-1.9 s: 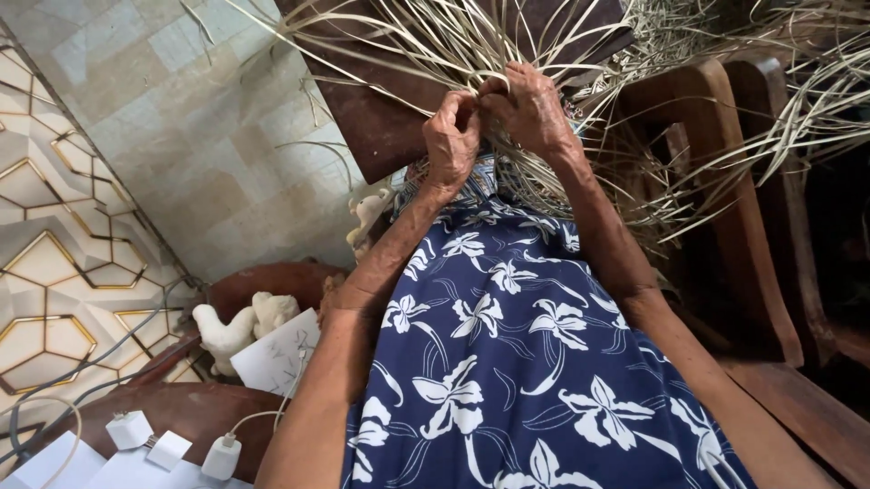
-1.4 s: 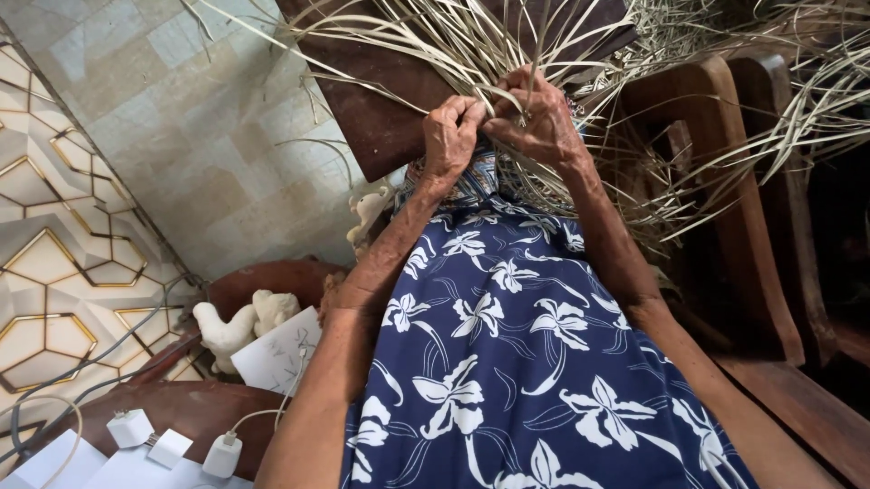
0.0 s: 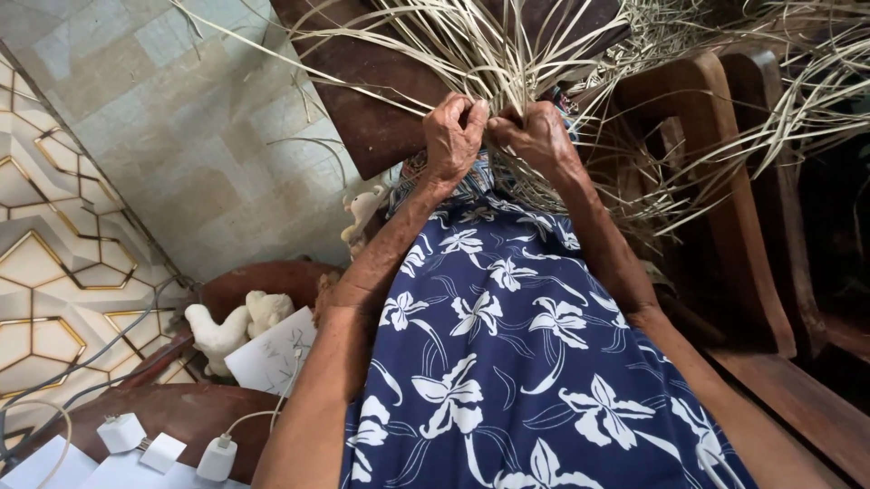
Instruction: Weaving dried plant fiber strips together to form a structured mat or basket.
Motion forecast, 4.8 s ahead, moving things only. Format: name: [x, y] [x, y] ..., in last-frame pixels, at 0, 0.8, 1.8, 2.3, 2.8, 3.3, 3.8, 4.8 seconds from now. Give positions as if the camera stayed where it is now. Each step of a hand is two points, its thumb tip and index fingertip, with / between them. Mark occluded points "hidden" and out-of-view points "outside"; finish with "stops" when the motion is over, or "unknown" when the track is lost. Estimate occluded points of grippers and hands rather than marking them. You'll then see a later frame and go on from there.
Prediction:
right hand: [490, 127]/[492, 135] [499, 99]/[504, 111] [489, 99]/[488, 97] [485, 124]/[489, 118] [494, 131]/[499, 125] [493, 128]/[497, 122] [498, 88]/[511, 107] [494, 98]/[501, 101]

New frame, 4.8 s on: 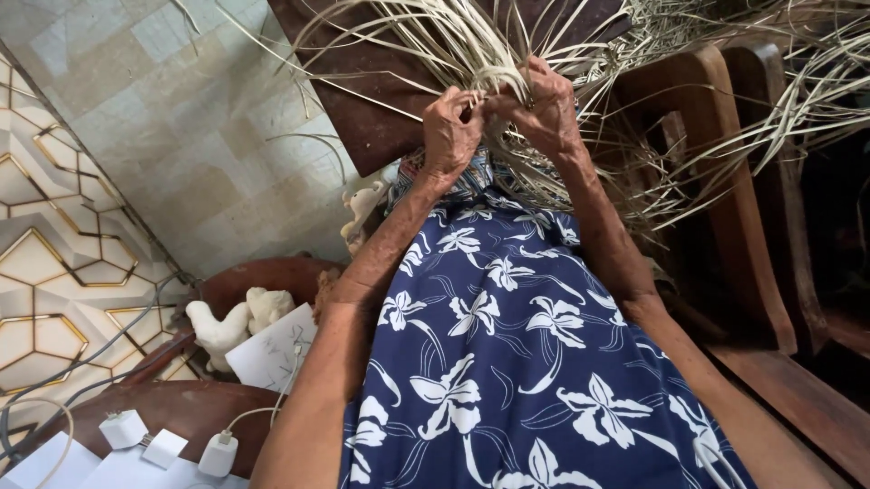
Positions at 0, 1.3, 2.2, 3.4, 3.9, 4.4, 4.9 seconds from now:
left hand: [483, 98]/[475, 103] [478, 98]/[472, 117] [487, 100]/[487, 104] [486, 99]/[474, 108] [478, 95]/[471, 86] [475, 96]/[471, 95] [489, 105]/[483, 119]
right hand: [492, 96]/[499, 100] [507, 116]/[516, 141] [500, 119]/[500, 124] [491, 95]/[491, 91] [493, 122]/[494, 115] [500, 124]/[526, 148] [516, 89]/[509, 105]

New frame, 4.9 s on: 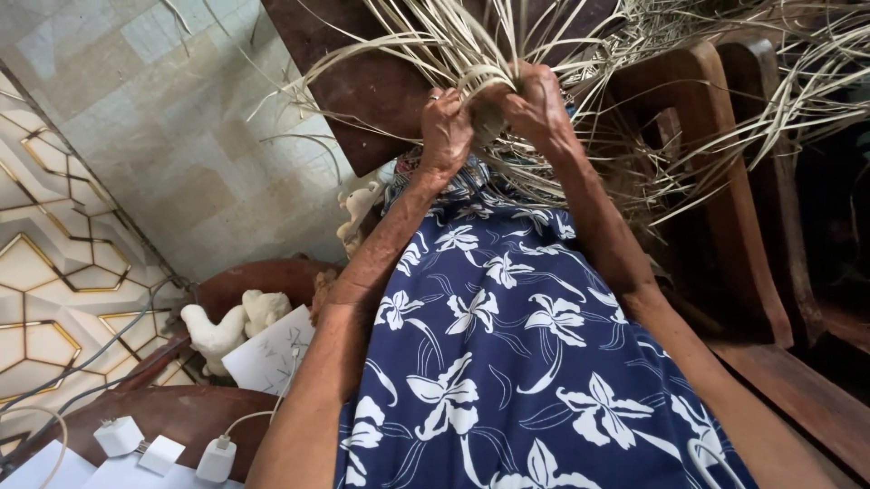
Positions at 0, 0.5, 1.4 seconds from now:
left hand: [484, 103]/[478, 117] [480, 98]/[466, 89] [472, 110]/[473, 102]
right hand: [511, 88]/[504, 103] [493, 97]/[493, 91] [486, 99]/[491, 94]

